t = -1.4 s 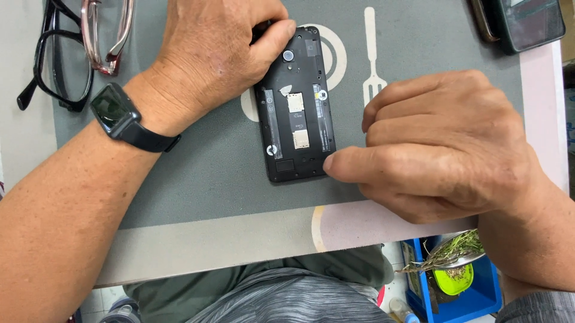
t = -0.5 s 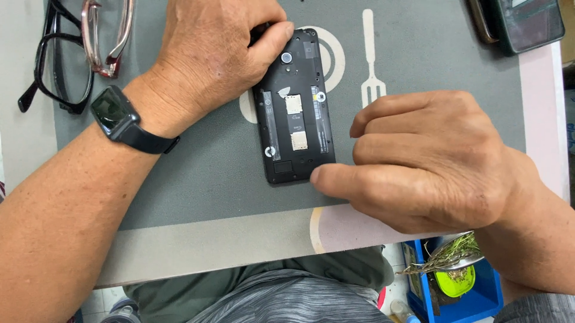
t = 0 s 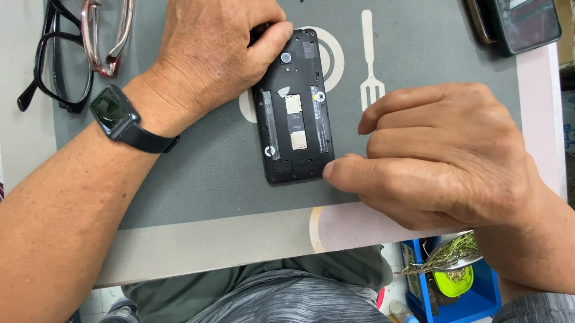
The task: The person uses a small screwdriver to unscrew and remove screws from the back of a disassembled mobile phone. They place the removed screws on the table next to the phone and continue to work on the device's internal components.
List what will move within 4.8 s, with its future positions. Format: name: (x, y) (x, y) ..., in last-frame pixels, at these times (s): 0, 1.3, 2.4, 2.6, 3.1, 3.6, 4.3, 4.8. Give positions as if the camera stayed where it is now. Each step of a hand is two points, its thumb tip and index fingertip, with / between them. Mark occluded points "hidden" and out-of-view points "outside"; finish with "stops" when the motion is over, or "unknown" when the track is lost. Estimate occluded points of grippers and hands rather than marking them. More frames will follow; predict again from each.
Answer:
small brass-colored screwdriver: hidden (365, 183) (350, 202) (338, 209) (354, 202) (365, 198) (362, 205) (350, 211)
left hand: (285, 22)/(274, 33) (292, 28)/(266, 37) (286, 34)/(261, 54) (286, 35)/(264, 52) (290, 43)/(264, 53) (281, 46)/(261, 63) (278, 44)/(256, 62) (276, 43)/(255, 64)
right hand: (345, 155)/(338, 170) (378, 153)/(362, 148) (357, 178)/(339, 164) (357, 194)/(317, 180) (370, 191)/(359, 179) (385, 176)/(389, 172) (384, 199)/(378, 192) (377, 204)/(361, 200)

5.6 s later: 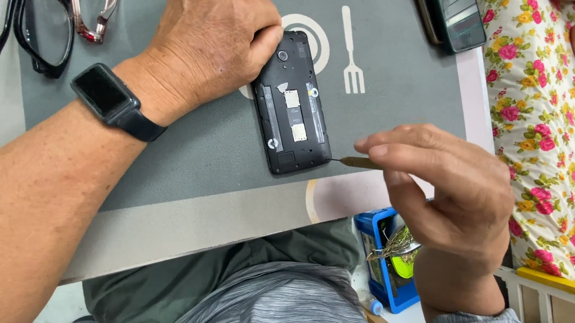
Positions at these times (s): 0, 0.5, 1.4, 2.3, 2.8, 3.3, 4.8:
small brass-colored screwdriver: (371, 163) (368, 157) (372, 158) (372, 161) (373, 158) (371, 160) (340, 145)
right hand: (389, 155)/(373, 148) (378, 141)/(377, 133) (379, 135)/(383, 131) (388, 154)/(372, 143) (379, 153)/(374, 134) (384, 148)/(376, 137) (347, 151)/(349, 134)

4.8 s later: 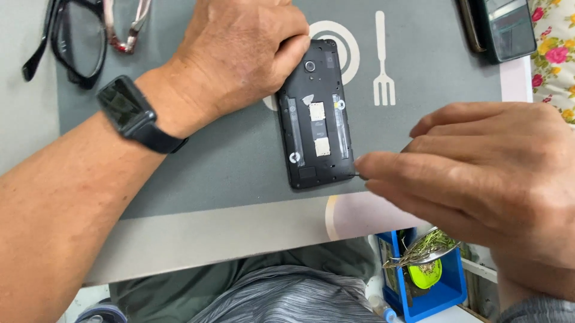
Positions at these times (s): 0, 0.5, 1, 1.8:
small brass-colored screwdriver: (362, 176) (374, 176) (386, 177) (412, 171)
left hand: (302, 31)/(277, 52) (301, 37)/(291, 44) (300, 32)/(293, 38) (300, 33)/(294, 39)

